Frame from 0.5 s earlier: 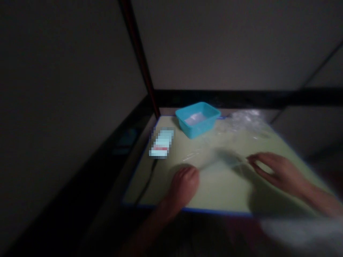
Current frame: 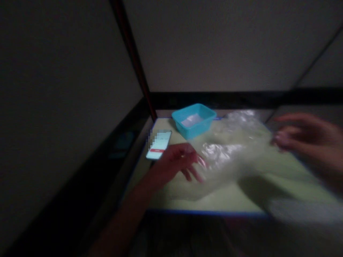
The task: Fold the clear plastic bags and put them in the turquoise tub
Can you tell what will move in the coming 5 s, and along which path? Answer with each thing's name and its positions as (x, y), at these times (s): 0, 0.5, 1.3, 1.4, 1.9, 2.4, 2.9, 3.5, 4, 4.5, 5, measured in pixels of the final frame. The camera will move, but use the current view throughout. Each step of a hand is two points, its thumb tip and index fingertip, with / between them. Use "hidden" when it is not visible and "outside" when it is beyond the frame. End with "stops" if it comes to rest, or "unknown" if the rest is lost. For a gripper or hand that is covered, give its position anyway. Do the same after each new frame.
clear plastic bag: (222, 164) (212, 166) (211, 168) (211, 168) (211, 168) (211, 168) (211, 168) (213, 167) (210, 161) stops
left hand: (199, 157)/(198, 164) (190, 152)/(191, 156) (210, 165)/(210, 152) (204, 163)/(204, 151) (198, 166)/(196, 152) (207, 174)/(206, 159) (191, 173)/(190, 156) (190, 180)/(196, 175) (190, 179)/(196, 168) (195, 184)/(202, 172) (208, 206)/(206, 177)
right hand: (275, 140)/(273, 123) (237, 138)/(234, 134) (217, 170)/(217, 153) (217, 171)/(217, 153) (224, 162)/(219, 146) (220, 196)/(218, 169) (225, 195)/(221, 168) (238, 201)/(230, 200) (226, 164)/(225, 166) (220, 182)/(214, 170) (215, 204)/(209, 175)

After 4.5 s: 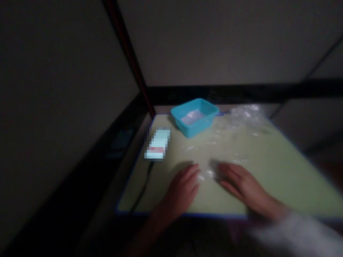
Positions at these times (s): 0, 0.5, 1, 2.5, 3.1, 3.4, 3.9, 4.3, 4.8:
left hand: (197, 183)/(203, 172) (210, 205)/(208, 176) (210, 206)/(208, 177) (211, 168)/(210, 155) (205, 153)/(207, 145) (204, 154)/(206, 141) (207, 157)/(211, 144) (208, 157)/(210, 144) (200, 160)/(206, 147)
right hand: (223, 182)/(216, 169) (217, 204)/(211, 174) (221, 201)/(215, 173) (222, 140)/(219, 139) (224, 139)/(221, 138) (224, 146)/(219, 140) (221, 163)/(213, 145) (220, 173)/(215, 149) (230, 167)/(225, 147)

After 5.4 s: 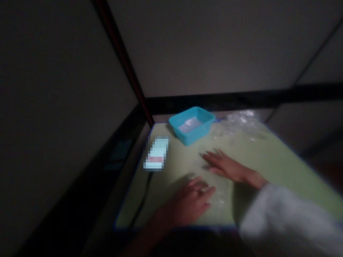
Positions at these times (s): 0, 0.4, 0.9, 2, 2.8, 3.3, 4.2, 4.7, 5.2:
clear plastic bag: (211, 184) (209, 188) (212, 186) (211, 186) (213, 176) (213, 174) (215, 166) (214, 164) (214, 163)
left hand: (210, 207)/(216, 194) (200, 181)/(206, 168) (195, 176)/(197, 157) (194, 184)/(202, 168) (201, 209)/(204, 176) (200, 195)/(209, 187) (200, 175)/(205, 179) (202, 165)/(203, 170) (204, 169)/(199, 170)
right hand: (209, 173)/(201, 158) (228, 179)/(217, 161) (235, 179)/(225, 160) (236, 239)/(215, 205) (240, 202)/(222, 187) (240, 211)/(225, 197) (234, 175)/(225, 179) (228, 158)/(222, 162) (226, 161)/(221, 151)

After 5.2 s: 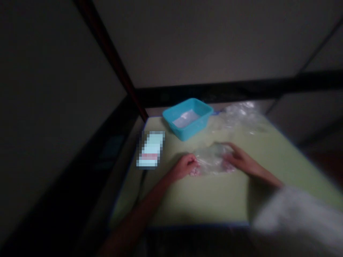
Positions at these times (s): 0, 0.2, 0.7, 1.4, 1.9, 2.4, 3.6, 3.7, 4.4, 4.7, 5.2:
left hand: (201, 164)/(196, 165) (200, 165)/(196, 165) (199, 166)/(193, 154) (199, 169)/(197, 151) (199, 170)/(196, 150) (197, 168)/(193, 149) (196, 169)/(192, 148) (196, 169)/(192, 148) (195, 161)/(192, 147) (195, 162)/(193, 148) (195, 163)/(194, 149)
right hand: (224, 156)/(219, 146) (225, 159)/(220, 147) (225, 156)/(227, 140) (226, 156)/(225, 143) (220, 148)/(221, 136) (220, 148)/(223, 135) (221, 146)/(220, 136) (221, 147)/(220, 135) (222, 148)/(219, 135) (222, 148)/(219, 135) (217, 144)/(217, 131)

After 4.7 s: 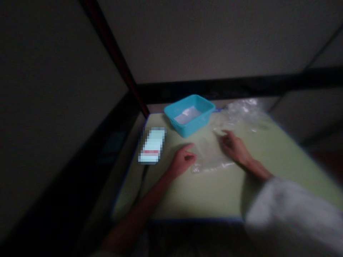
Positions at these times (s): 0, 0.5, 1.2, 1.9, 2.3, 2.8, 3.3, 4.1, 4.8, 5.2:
left hand: (196, 159)/(194, 145) (196, 160)/(195, 146) (196, 160)/(195, 147) (207, 168)/(209, 153) (208, 180)/(207, 157) (205, 194)/(207, 166) (199, 198)/(203, 172) (218, 161)/(223, 149) (220, 162)/(228, 151) (220, 162)/(227, 153)
right hand: (223, 145)/(221, 132) (218, 141)/(218, 129) (217, 142)/(218, 128) (224, 176)/(215, 157) (226, 182)/(220, 158) (240, 187)/(232, 163) (244, 175)/(237, 161) (232, 162)/(232, 164) (234, 161)/(234, 156) (234, 163)/(233, 156)

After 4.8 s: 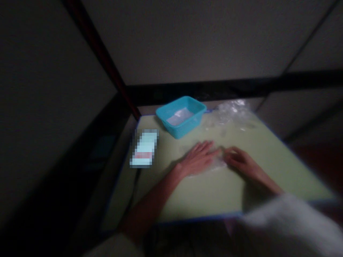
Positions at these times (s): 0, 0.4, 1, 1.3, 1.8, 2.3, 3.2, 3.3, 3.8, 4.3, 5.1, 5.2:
left hand: (213, 161)/(220, 150) (213, 162)/(220, 152) (213, 162)/(220, 153) (213, 162)/(220, 153) (212, 161)/(219, 151) (212, 160)/(218, 148) (213, 162)/(219, 152) (214, 162)/(220, 152) (213, 162)/(219, 152) (214, 164)/(219, 152) (200, 165)/(202, 149) (198, 178)/(200, 159)
right hand: (226, 159)/(226, 155) (226, 161)/(225, 155) (229, 161)/(228, 154) (230, 161)/(228, 154) (224, 164)/(225, 152) (223, 163)/(223, 150) (229, 163)/(227, 155) (231, 164)/(227, 160) (235, 168)/(227, 165) (227, 163)/(223, 159) (228, 185)/(220, 165) (228, 185)/(220, 165)

